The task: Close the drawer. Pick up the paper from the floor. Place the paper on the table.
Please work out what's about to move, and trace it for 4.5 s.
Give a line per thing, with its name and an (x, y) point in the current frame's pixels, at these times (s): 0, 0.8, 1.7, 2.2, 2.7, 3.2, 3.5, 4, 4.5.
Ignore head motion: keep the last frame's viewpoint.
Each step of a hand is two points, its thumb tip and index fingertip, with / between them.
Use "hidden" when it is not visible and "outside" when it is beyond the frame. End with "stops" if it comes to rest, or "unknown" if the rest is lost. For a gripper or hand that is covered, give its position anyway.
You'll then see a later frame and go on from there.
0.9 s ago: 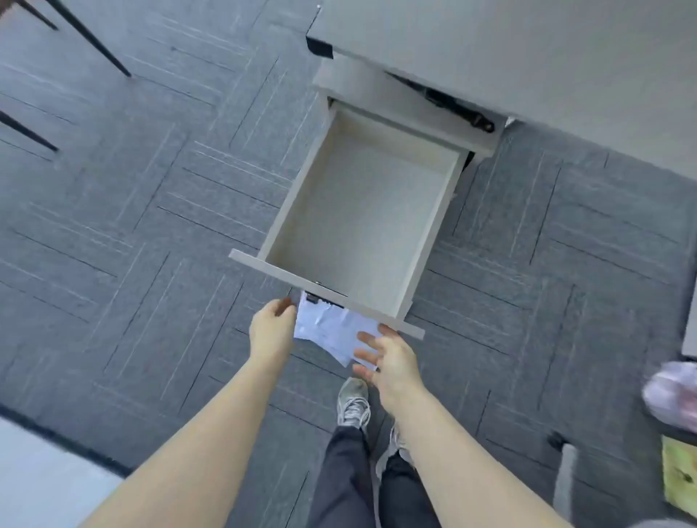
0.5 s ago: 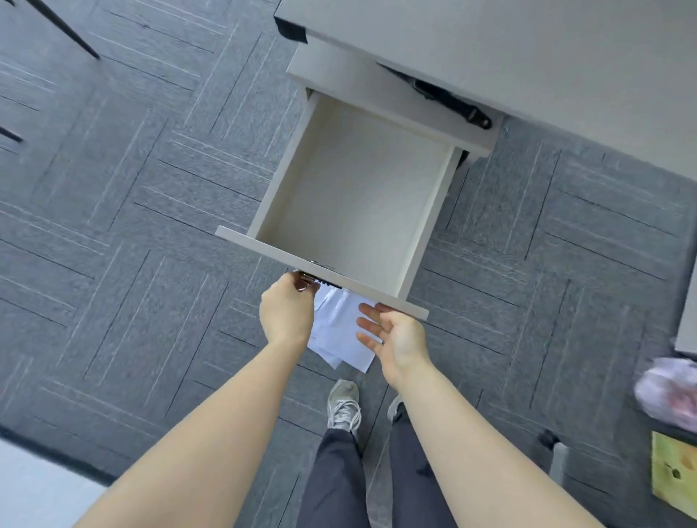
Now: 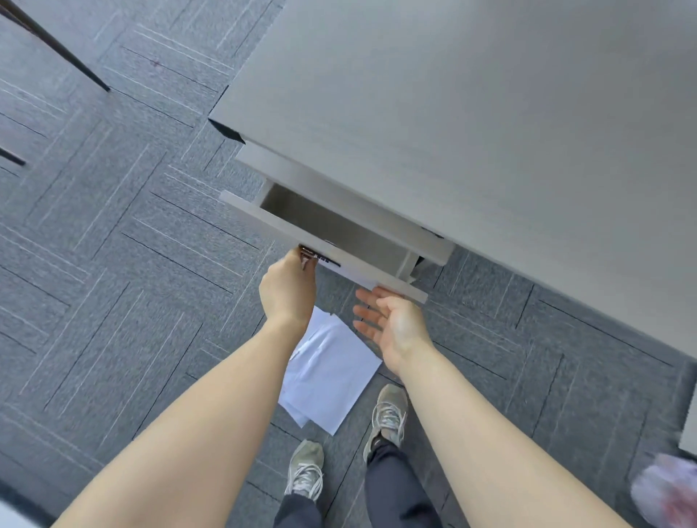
light gray drawer: (329, 237) (342, 229) (358, 237) (358, 237) (358, 237) (358, 237) (358, 237) (358, 237) hidden
stack of white paper sheets: (327, 368) (327, 368) (327, 368) (322, 355) (317, 346) (320, 299) (403, 75) (510, 52) (484, 38)
left hand: (311, 255)/(304, 263) (322, 222)/(318, 234) (245, 364)/(247, 375) (280, 344)/(266, 343) (283, 364)/(289, 355) (217, 369)/(220, 355) (74, 166)/(57, 162) (425, 5)/outside outside
right hand: (377, 303)/(370, 290) (394, 270)/(389, 252) (332, 408)/(334, 402) (342, 381)/(351, 385) (321, 372)/(328, 368) (294, 382)/(310, 363) (310, 274)/(301, 250) (639, 17)/outside outside

